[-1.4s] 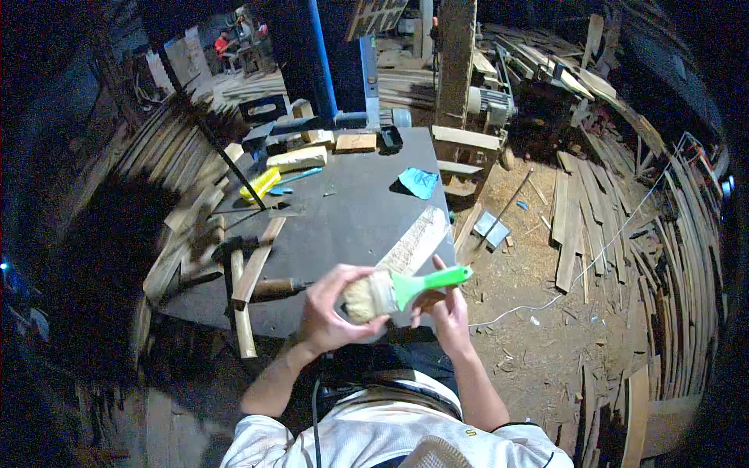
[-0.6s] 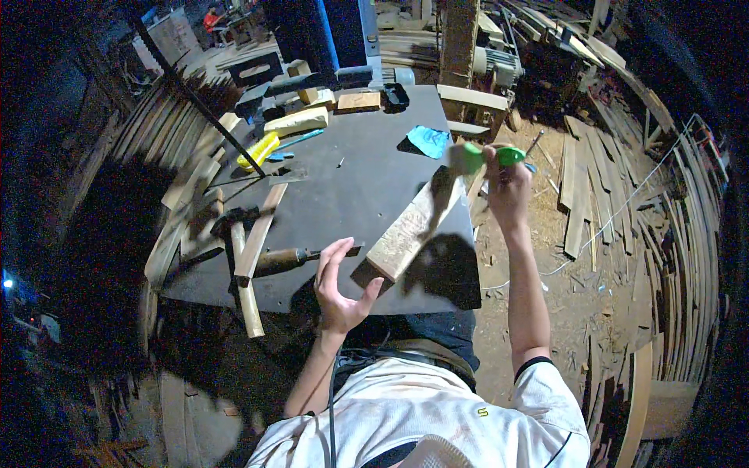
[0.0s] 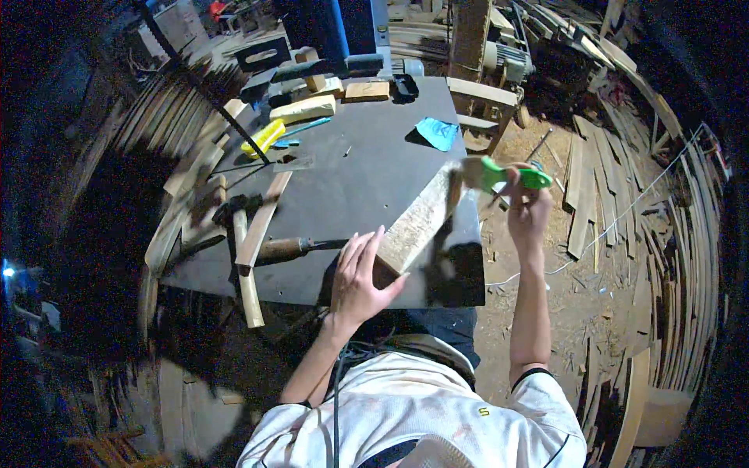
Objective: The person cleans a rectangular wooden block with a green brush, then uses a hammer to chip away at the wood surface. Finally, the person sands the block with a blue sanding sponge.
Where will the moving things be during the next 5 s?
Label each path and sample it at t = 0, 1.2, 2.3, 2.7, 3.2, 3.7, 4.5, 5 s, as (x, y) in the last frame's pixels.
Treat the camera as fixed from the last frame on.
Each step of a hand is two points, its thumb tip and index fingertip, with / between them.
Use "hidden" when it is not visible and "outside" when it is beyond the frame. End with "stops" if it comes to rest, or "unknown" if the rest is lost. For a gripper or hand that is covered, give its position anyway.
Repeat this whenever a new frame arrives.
green-handled paint brush: (496, 175) (379, 182) (409, 143) (382, 201) (423, 152) (346, 192) (346, 167) (303, 178)
rectangular wooden block: (418, 223) (422, 240) stops
wooden-handled chisel: (300, 246) (281, 250) (305, 254) (305, 258) (296, 262) (286, 266) (268, 276) (269, 269)
left hand: (403, 279)/(379, 231) (329, 241)/(333, 231) (295, 251)/(292, 245) (297, 256)/(290, 248) (297, 257)/(291, 248) (280, 260)/(274, 254) (268, 266)/(259, 264) (272, 264)/(263, 258)
right hand: (504, 175)/(499, 173) (392, 176)/(387, 168) (395, 159)/(395, 154) (386, 190)/(385, 184) (407, 170)/(410, 165) (345, 194)/(351, 189) (349, 172)/(353, 164) (319, 179)/(312, 167)

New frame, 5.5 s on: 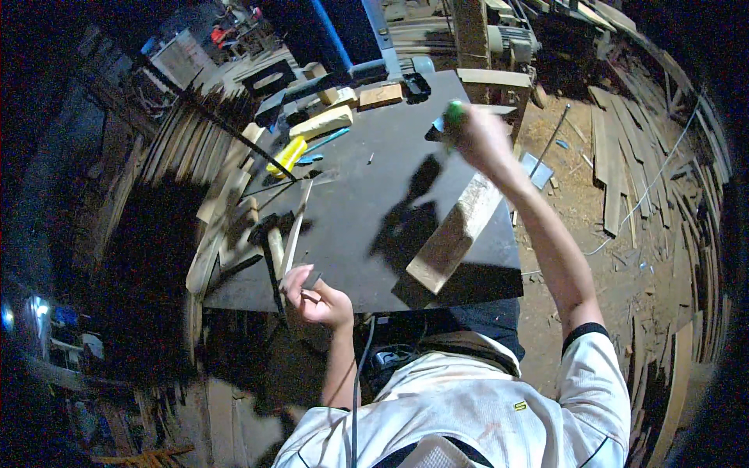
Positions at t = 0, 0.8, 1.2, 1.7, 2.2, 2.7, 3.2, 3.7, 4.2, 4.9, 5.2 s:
green-handled paint brush: (452, 122) (437, 123) (479, 107) (523, 145) (552, 185) (563, 221) (516, 211) (538, 171) (506, 211) (531, 197) (547, 194)
wooden-handled chisel: (311, 280) (310, 278) (310, 281) (349, 252) (343, 255) stops
left hand: (312, 272)/(304, 270) (312, 277)/(301, 272) (313, 276)/(302, 270) (353, 253)/(349, 248) (402, 272)/(380, 247) (435, 295)/(407, 250) (437, 294)/(402, 249) (436, 293)/(401, 247) (438, 294)/(398, 246) (438, 292)/(393, 243) (435, 293)/(404, 251)
right hand: (443, 126)/(447, 122) (427, 123)/(433, 121) (467, 108)/(476, 108) (532, 122)/(536, 129) (564, 183)/(560, 186) (574, 224)/(569, 226) (548, 205)/(540, 204) (544, 166)/(541, 171) (527, 198)/(521, 202) (544, 196)/(536, 202) (560, 199)/(553, 201)

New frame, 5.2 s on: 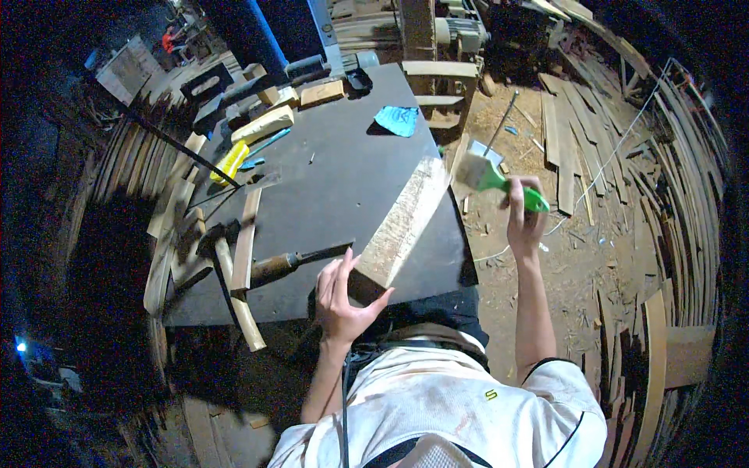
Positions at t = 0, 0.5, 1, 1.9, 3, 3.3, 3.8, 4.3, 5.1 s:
green-handled paint brush: (496, 180) (448, 228) (483, 174) (425, 205) (452, 206) (464, 189) (417, 190) (420, 189) (398, 190)
rectangular wooden block: (401, 225) (388, 226) (375, 219) (362, 220) (366, 216) (361, 217) (361, 218) (358, 223) (353, 219)
left hand: (389, 290)/(352, 251) (367, 286)/(339, 254) (337, 269)/(331, 260) (334, 262)/(342, 277) (338, 261)/(346, 267) (331, 259)/(342, 266) (331, 260)/(340, 267) (334, 256)/(323, 277) (357, 271)/(299, 243)
right hand: (510, 185)/(503, 187) (485, 200)/(477, 205) (499, 167)/(493, 174) (448, 196)/(441, 198) (466, 202)/(462, 205) (473, 192)/(468, 193) (441, 176)/(433, 178) (433, 188)/(428, 186) (411, 182)/(404, 181)

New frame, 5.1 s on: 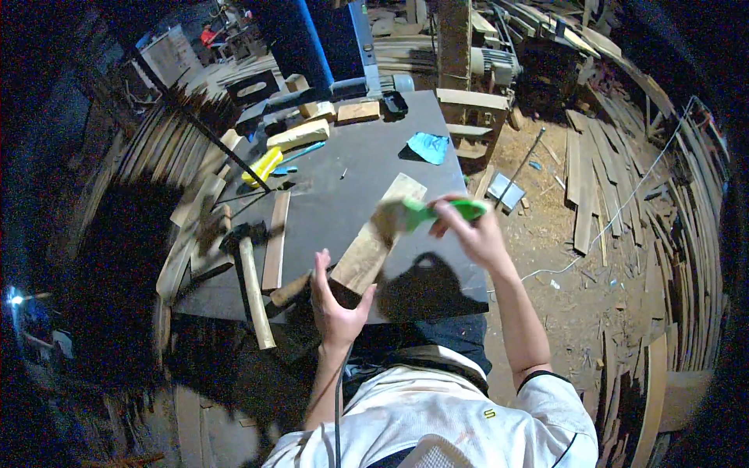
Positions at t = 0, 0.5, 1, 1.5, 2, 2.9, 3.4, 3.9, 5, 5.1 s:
green-handled paint brush: (423, 214) (417, 214) (455, 196) (431, 229) (429, 244) (445, 250) (465, 237) (499, 226) (461, 219) (472, 220)
rectangular wooden block: (377, 236) (375, 240) (376, 237) (376, 237) (375, 247) (382, 245) (391, 244) (395, 247) (403, 257) (405, 263)
left hand: (373, 287)/(323, 253) (371, 285)/(325, 253) (375, 285)/(326, 253) (373, 287)/(323, 252) (350, 280)/(336, 262) (364, 293)/(323, 255) (368, 300)/(348, 266) (363, 298)/(346, 269) (383, 302)/(352, 262) (384, 304)/(358, 268)
right hand: (436, 208)/(430, 206) (438, 202)/(430, 201) (462, 198)/(457, 203) (457, 222)/(451, 220) (458, 230)/(450, 229) (467, 257)/(459, 252) (472, 250)/(465, 240) (515, 227)/(507, 223) (463, 225)/(459, 224) (479, 218)/(473, 219)

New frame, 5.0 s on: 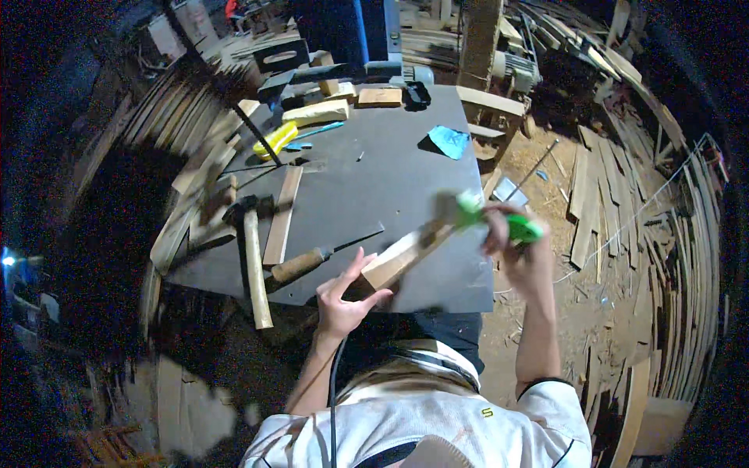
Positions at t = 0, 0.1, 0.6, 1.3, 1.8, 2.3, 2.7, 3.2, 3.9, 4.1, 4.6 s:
green-handled paint brush: (480, 215) (492, 218) (512, 233) (489, 233) (416, 173) (404, 192) stops
rectangular wooden block: (414, 247) (416, 253) (426, 252) (424, 261) (422, 250) (417, 252) (412, 252) (411, 251) (411, 252) (415, 250) (427, 245)
wooden-handled chisel: (322, 254) (322, 254) (322, 254) (322, 254) (322, 254) (322, 254) (321, 254) (324, 240) (320, 235) stops
claw hammer: (253, 259) (253, 259) (253, 259) (253, 259) (253, 259) (253, 259) (253, 259) (253, 259) (247, 256) (237, 246) (461, 266)
left hand: (389, 291)/(363, 246) (389, 293)/(370, 253) (379, 297)/(387, 267) (394, 298)/(373, 246) (387, 286)/(360, 238) (347, 277)/(329, 248) (298, 278)/(288, 256) (311, 262)/(291, 251) (258, 296)/(251, 299) (255, 299)/(252, 296) (411, 313)/(425, 308)
right hand: (481, 222)/(476, 220) (498, 217)/(492, 218) (530, 230)/(519, 231) (512, 223)/(506, 225) (435, 177)/(463, 141) (426, 243)/(428, 224) (422, 244)/(424, 225) (423, 246)/(424, 225) (425, 246)/(425, 225) (424, 248)/(425, 227) (491, 227)/(462, 222)

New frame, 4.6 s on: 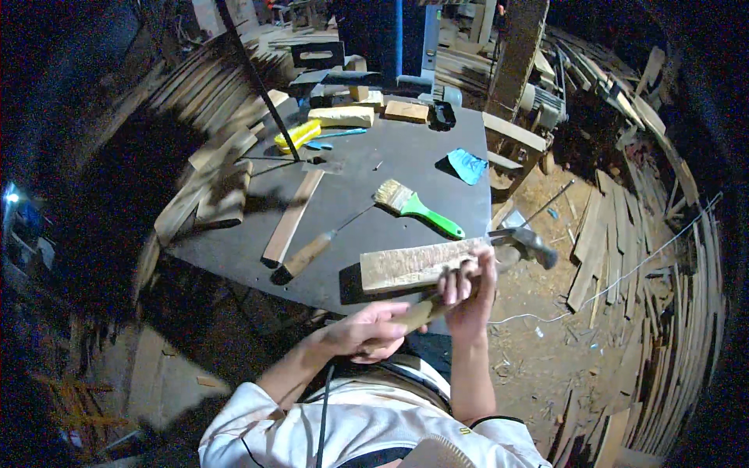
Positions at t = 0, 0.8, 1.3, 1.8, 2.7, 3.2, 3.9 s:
claw hammer: (459, 289) (468, 314) (463, 315) (465, 315) (463, 314) (477, 289) (463, 272)
small metal nail: (378, 166) (390, 164) (400, 255) (416, 260) (406, 247) stops
left hand: (401, 326)/(416, 325) (388, 165)/(379, 162) (400, 263)/(397, 256) (411, 265)/(414, 253) (402, 253)/(405, 242) (405, 257)/(406, 221) (406, 257)/(402, 215)
right hand: (494, 256)/(467, 247) (497, 286)/(470, 299) (497, 283)/(469, 297) (496, 283)/(467, 294) (492, 283)/(463, 295) (481, 280)/(467, 275) (455, 281)/(452, 269)

